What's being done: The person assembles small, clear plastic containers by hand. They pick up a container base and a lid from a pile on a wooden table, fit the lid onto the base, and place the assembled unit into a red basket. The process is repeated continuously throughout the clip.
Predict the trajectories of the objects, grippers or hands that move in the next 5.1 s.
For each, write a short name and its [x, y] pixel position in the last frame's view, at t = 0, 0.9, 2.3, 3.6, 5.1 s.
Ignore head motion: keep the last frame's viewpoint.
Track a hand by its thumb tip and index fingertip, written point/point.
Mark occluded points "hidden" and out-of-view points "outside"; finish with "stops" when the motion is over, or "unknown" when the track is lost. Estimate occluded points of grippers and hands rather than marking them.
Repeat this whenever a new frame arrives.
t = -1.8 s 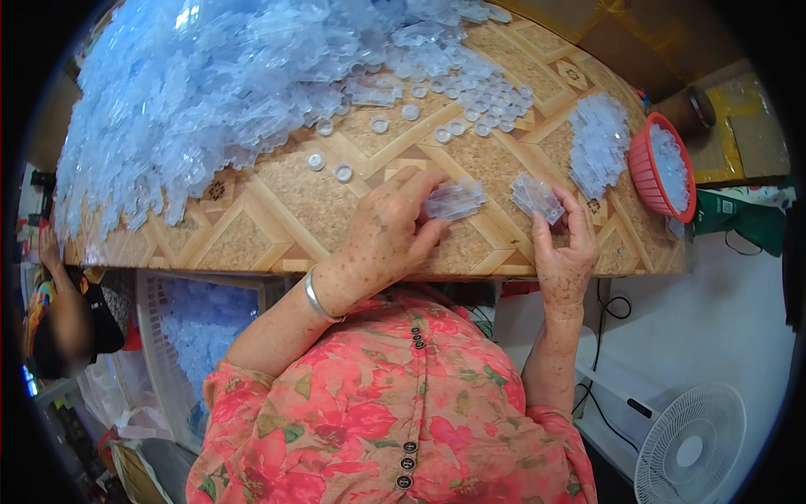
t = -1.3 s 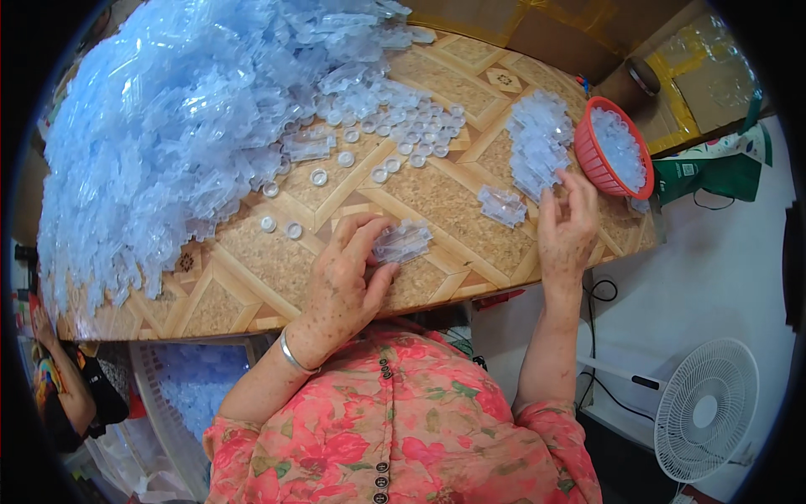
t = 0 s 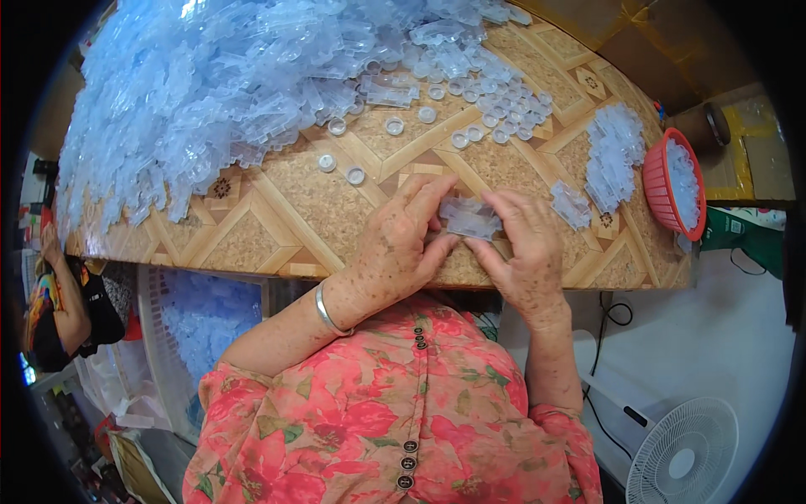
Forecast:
clear plastic container shell: [471, 218] [516, 212] [553, 166] stops
clear plastic container shell: [388, 91] [388, 91] [461, 165] [477, 83] [479, 216]
small round clear cap: [394, 126] [394, 126] [393, 143] hidden [391, 144]
left hand: [449, 237]/[457, 178] [373, 211]/[361, 154] [391, 213]/[389, 152] [413, 207]/[406, 140] [464, 171]/[501, 192]
right hand: [477, 240]/[488, 196] [525, 228]/[538, 202] [487, 198]/[494, 187] [476, 103]/[487, 61] [448, 248]/[510, 158]

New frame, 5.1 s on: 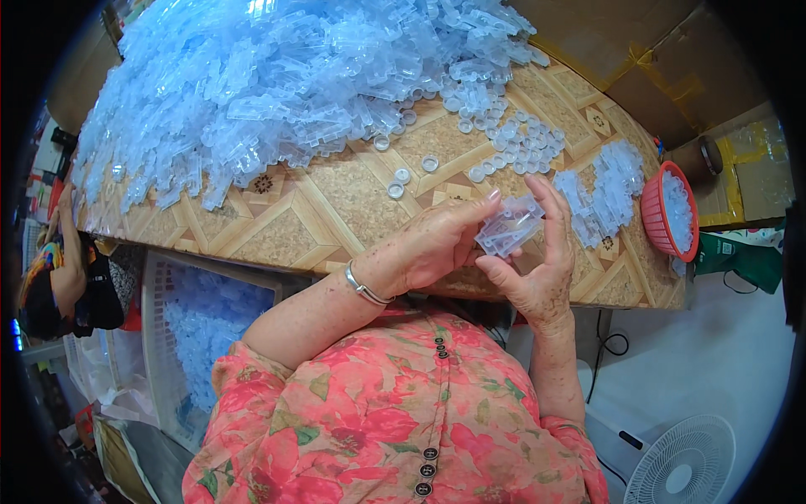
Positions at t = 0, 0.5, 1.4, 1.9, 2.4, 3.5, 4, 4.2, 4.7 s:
clear plastic container shell: [509, 227] [494, 213] [480, 190] [475, 191] [476, 204] [479, 208] [495, 229] [497, 230] [498, 239]
clear plastic container half: hidden hidden [580, 216] [521, 221] [514, 235] [519, 250] [504, 227] [506, 228] [505, 235]
left hand: [494, 192]/[521, 213] [475, 182]/[510, 198] [465, 175]/[487, 181] [466, 186]/[484, 187] [458, 189]/[486, 197] [462, 196]/[489, 200] [483, 219]/[503, 201] [488, 223]/[504, 198] [489, 234]/[505, 205]
right hand: [476, 257]/[533, 182] [554, 219]/[586, 193] [569, 222]/[583, 214] [507, 271]/[502, 255] [510, 266]/[518, 201] [531, 276]/[518, 220] [483, 262]/[518, 197] stops

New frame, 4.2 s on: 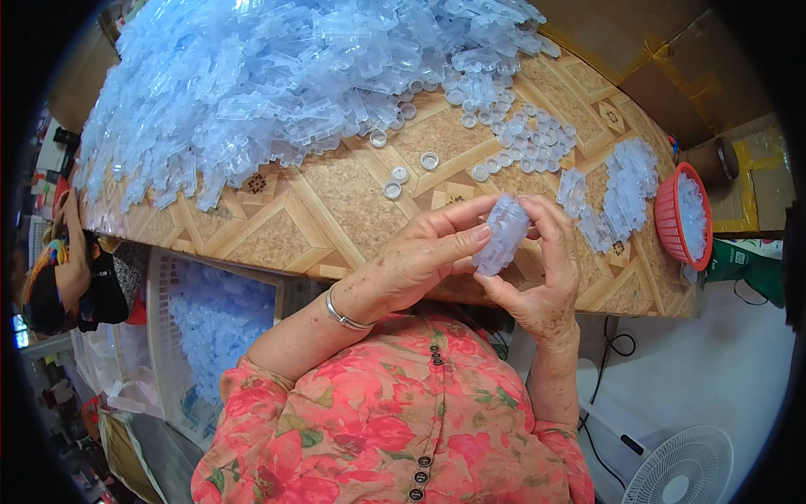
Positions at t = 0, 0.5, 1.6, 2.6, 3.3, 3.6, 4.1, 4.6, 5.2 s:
clear plastic container shell: [499, 234] [500, 244] [488, 227] [484, 239] [508, 264] [513, 258] [514, 249] [503, 242] [503, 241]
clear plastic container half: [509, 233] [508, 240] [534, 233] [542, 226] [527, 233] [525, 231] [508, 209] stops
left hand: [488, 229]/[508, 199] [490, 240]/[508, 207] [471, 201]/[507, 216] [460, 191]/[497, 227] [495, 237]/[503, 261] [503, 265]/[514, 258] [499, 260]/[500, 236] [461, 251]/[465, 212] [405, 225]/[412, 190]
right hand: [486, 267]/[524, 201] [482, 273]/[524, 205] [544, 261]/[529, 202] [570, 242]/[557, 213] [556, 243]/[546, 214] [556, 248]/[546, 218] [527, 257]/[548, 217] [517, 249]/[522, 216] [519, 243]/[528, 229]

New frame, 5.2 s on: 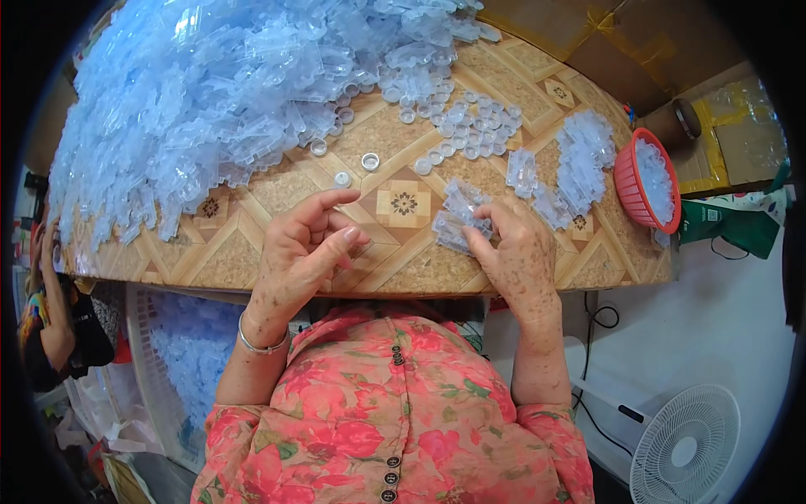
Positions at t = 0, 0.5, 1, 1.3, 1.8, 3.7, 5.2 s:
clear plastic container shell: [458, 232] [553, 214] hidden hidden hidden hidden hidden
clear plastic container half: [466, 199] [466, 199] [484, 211] [527, 202] [546, 185] hidden hidden
left hand: [353, 228]/[358, 193] [340, 223]/[343, 194] [329, 226]/[333, 199] [333, 228]/[336, 199] [332, 234]/[336, 200] [345, 245]/[348, 208] [402, 217]/[428, 206]
right hand: [475, 231]/[483, 216] [560, 220]/[569, 209] [484, 234]/[493, 207] [525, 223]/[541, 210] [536, 206]/[557, 166] [456, 25]/[465, 6] [455, 215]/[453, 212]

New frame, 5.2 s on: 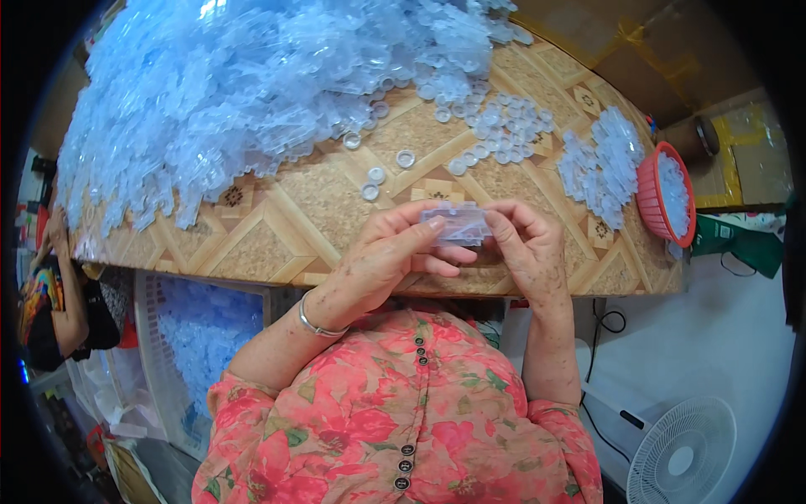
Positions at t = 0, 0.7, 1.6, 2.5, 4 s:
clear plastic shell with round hole: [455, 224] [440, 195] [445, 199] [459, 206] [476, 233]
clear plastic container half: hidden [534, 196] [551, 188] [510, 213] [480, 236]
left hand: [438, 217]/[461, 207] [401, 186]/[449, 177] [427, 212]/[446, 168] [448, 222]/[463, 177] [461, 252]/[476, 193]
right hand: [486, 217]/[483, 214] [526, 218]/[544, 202] [516, 245]/[519, 214] [488, 249]/[527, 177] [452, 265]/[496, 198]

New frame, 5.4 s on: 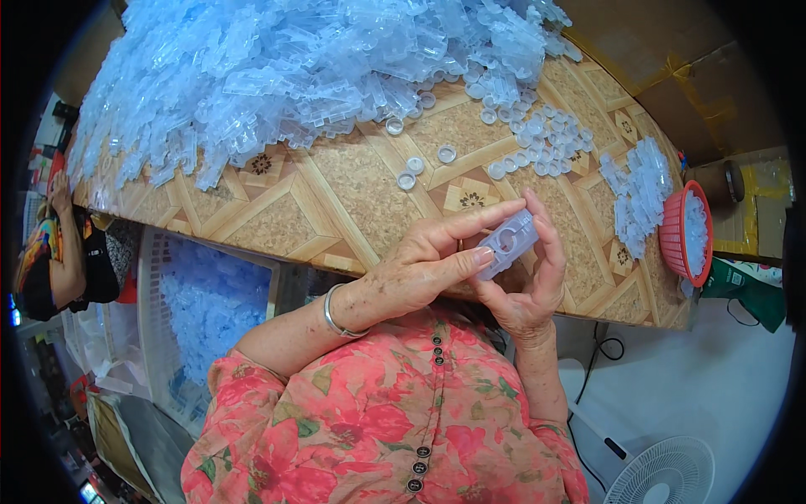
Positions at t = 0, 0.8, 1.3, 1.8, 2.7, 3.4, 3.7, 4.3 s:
clear plastic shell with round hole: [506, 243] [509, 246] [508, 243] [511, 238] [488, 241] [489, 240] [490, 241] [485, 236]
clear plastic container half: [510, 247] [513, 250] [513, 248] [514, 242] [490, 243] stops
small round clear cap: [405, 181] [405, 181] [405, 181] [405, 181] [405, 181] [434, 174] [521, 222] hidden
left hand: [491, 257]/[512, 205] [492, 264]/[516, 209] [488, 248]/[511, 211] [497, 257]/[516, 204] [471, 249]/[484, 224] [472, 255]/[489, 219] [473, 254]/[488, 218] [470, 249]/[483, 216]
right hand: [467, 268]/[533, 216] [467, 274]/[539, 217] [467, 267]/[541, 214] [468, 270]/[539, 207] [499, 255]/[506, 227] [442, 174]/[438, 163] [530, 225]/[521, 209] [506, 246]/[511, 233]

